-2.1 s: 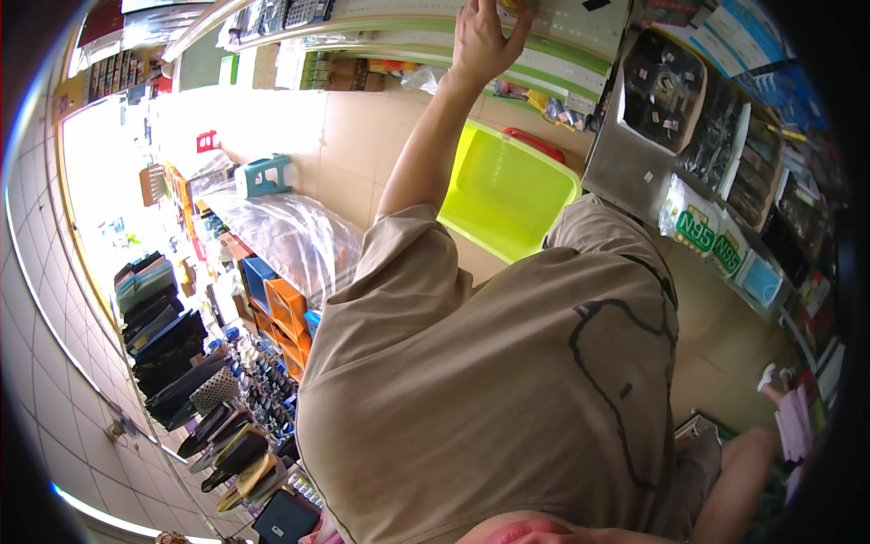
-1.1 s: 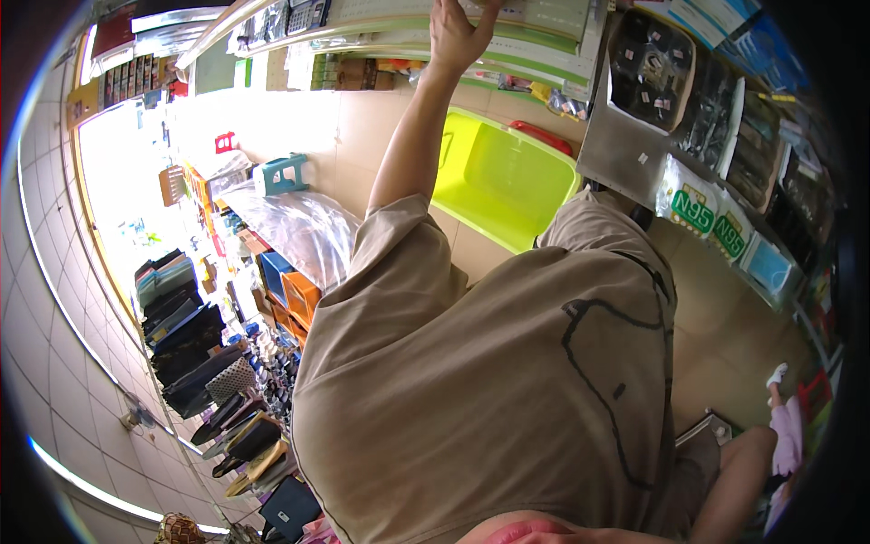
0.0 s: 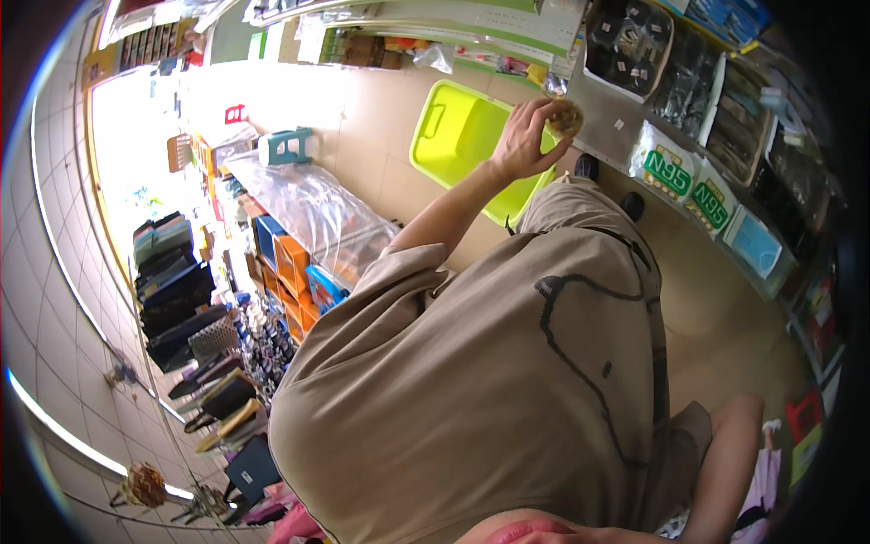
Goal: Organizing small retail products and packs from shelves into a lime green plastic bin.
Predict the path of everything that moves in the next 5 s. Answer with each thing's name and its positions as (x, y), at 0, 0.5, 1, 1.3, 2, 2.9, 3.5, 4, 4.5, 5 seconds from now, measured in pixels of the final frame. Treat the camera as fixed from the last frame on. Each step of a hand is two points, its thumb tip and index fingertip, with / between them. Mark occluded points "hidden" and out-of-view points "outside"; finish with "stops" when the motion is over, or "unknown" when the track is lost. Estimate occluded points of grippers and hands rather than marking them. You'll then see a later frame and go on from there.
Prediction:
small clear jar of gold clips: (563, 118) (481, 219) (497, 216) (498, 195) (527, 159) (547, 146) stops
left hand: (568, 143)/(560, 109) (490, 229)/(477, 211) (505, 226)/(493, 207) (505, 205)/(492, 186) (530, 169)/(519, 149) (552, 171)/(549, 159) (504, 173)/(504, 165) (532, 183)/(532, 170) (501, 238)/(496, 228) (522, 217)/(519, 204)

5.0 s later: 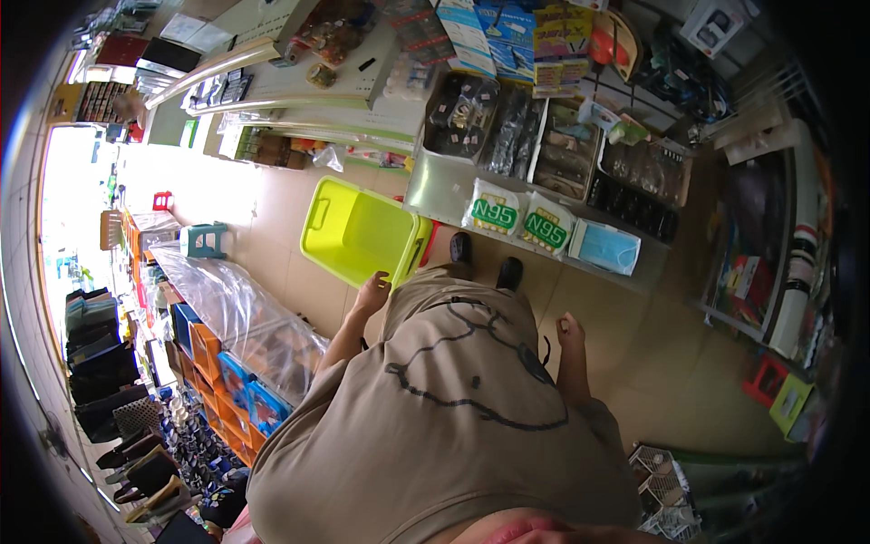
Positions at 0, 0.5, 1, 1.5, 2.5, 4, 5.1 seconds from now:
small clear jar of gold clips: (321, 75) (321, 75) (321, 75) (328, 75) (349, 176) (369, 255) (413, 241)
left hand: (389, 285)/(387, 275) (386, 219)/(385, 211) (326, 115)/(323, 108) (346, 80)/(317, 66) (368, 186)/(343, 160) (379, 261)/(363, 248) (419, 245)/(404, 237)
right hand: (559, 318)/(564, 320) (576, 297)/(575, 305) (582, 299)/(578, 293) (555, 254)/(542, 255) (530, 283)/(530, 272) (552, 357)/(552, 362) (517, 412)/(521, 414)

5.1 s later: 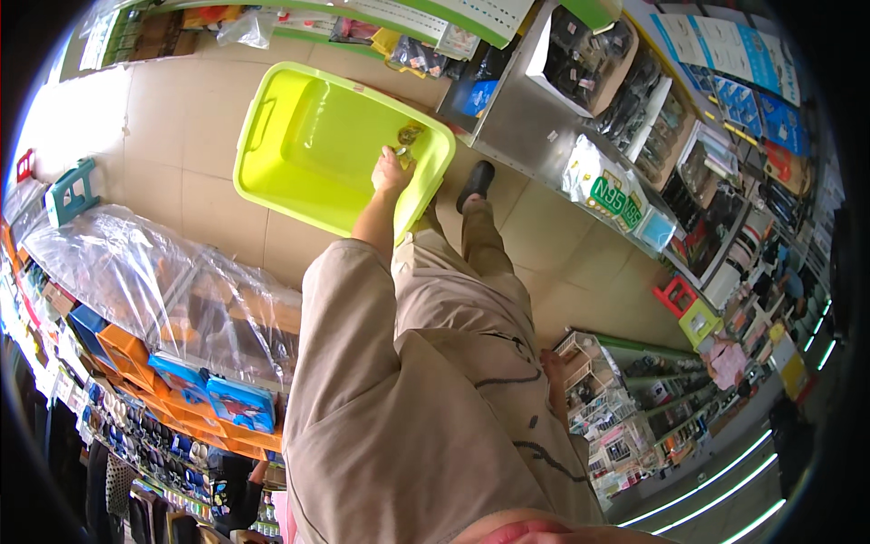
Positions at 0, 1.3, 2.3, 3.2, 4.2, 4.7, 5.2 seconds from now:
small clear jar of gold clips: (402, 158) (407, 139) stops
small clear jar of colored pins: hidden hidden hidden (479, 170) hidden hidden (420, 148)
small clear jar of brass pins: hidden hidden hidden (488, 153) (510, 200) (523, 219) (497, 213)
small clear jar of gold tacks: hidden hidden hidden (554, 191) (535, 210) (545, 236) (522, 231)
left hand: (414, 164)/(389, 152) (366, 208)/(356, 197) outside (552, 238)/(538, 177) (390, 177)/(364, 180) (401, 167)/(368, 169) (498, 234)/(498, 218)
right hand: (544, 350)/(541, 348) (562, 293)/(566, 310) (561, 218)/(561, 205) (552, 217)/(536, 164) (528, 225)/(526, 200) (544, 247)/(539, 227) (503, 247)/(510, 212)

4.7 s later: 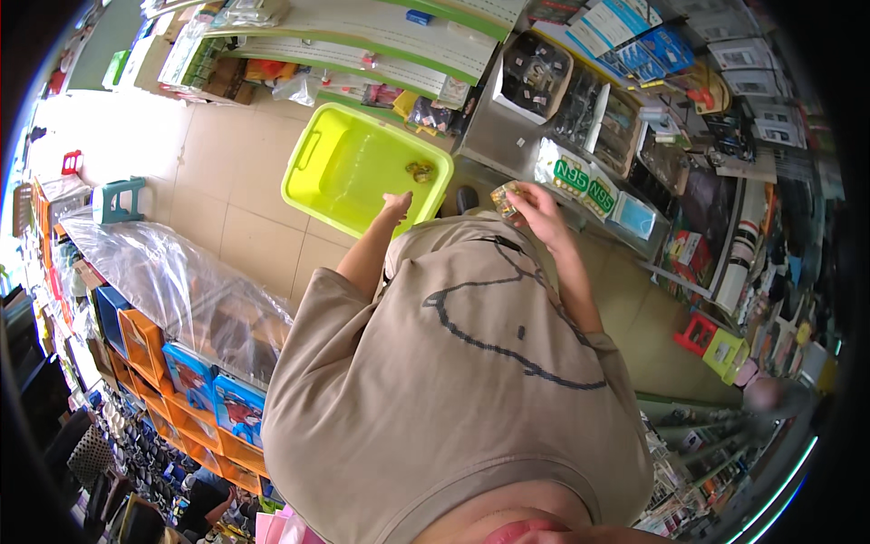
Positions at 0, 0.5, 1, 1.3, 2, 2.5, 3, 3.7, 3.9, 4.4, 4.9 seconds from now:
small clear jar of brass pins: (503, 200) (485, 199) (451, 205) (433, 209) (396, 217) stops
small clear jar of gold tacks: (514, 193) (498, 193) (505, 203) (510, 212) (508, 210) (424, 190) (395, 181) (403, 172) stops
left hand: (414, 189)/(389, 195) (474, 186)/(479, 189) (400, 181)/(404, 190) (395, 177)/(396, 187) (462, 197)/(469, 203) (433, 189)/(418, 186) (406, 186)/(379, 175) (390, 225)/(374, 219) (386, 229)/(374, 228) (381, 278)/(378, 280) (391, 299)/(387, 301)
right hand: (511, 193)/(509, 189) (480, 200)/(487, 183) (496, 197)/(499, 187) (504, 204)/(506, 197) (490, 220)/(498, 194) (486, 213)/(489, 192) (504, 221)/(506, 207) (500, 219)/(501, 205) (496, 203)/(496, 191) (487, 29)/(499, 7) outside

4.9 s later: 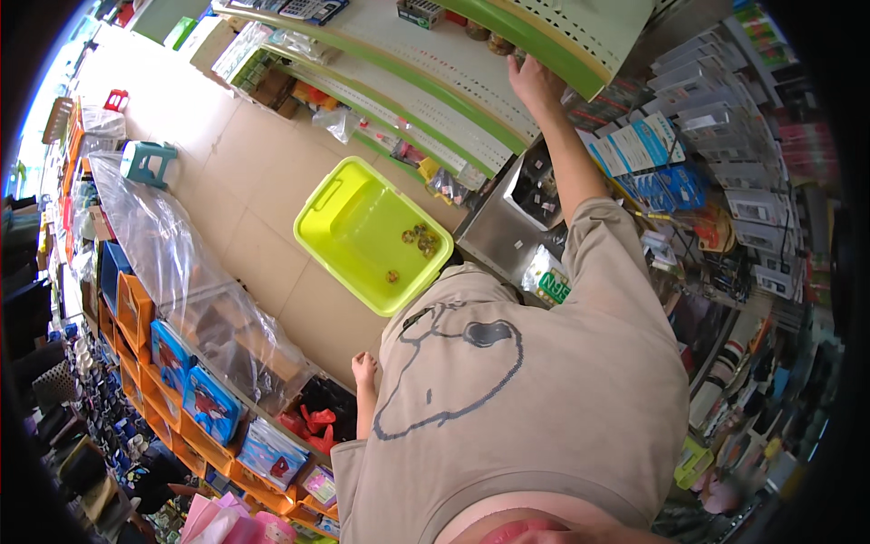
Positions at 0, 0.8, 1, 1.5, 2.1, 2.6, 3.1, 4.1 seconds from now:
small clear jar of multicolored tacks: (521, 64) (522, 78) (479, 149) (375, 322) (373, 388) (350, 368) (329, 355) (329, 313)
small clear jar with a label: (517, 69) (500, 126) (494, 143) (388, 323) (383, 381) (430, 313) (430, 269) (433, 257)
left hand: (367, 352)/(364, 352) (369, 357)/(363, 355) (365, 310)/(360, 303) (350, 304)/(383, 294) (365, 365)/(379, 354) (336, 357)/(348, 352) (309, 347)/(326, 342) (312, 299)/(331, 300)
right hand: (507, 58)/(530, 45) (517, 88)/(531, 69) (481, 163)/(494, 123) (388, 341)/(374, 314) (385, 403)/(373, 377) (435, 322)/(428, 301) (428, 276)/(432, 260) (440, 268)/(441, 261)

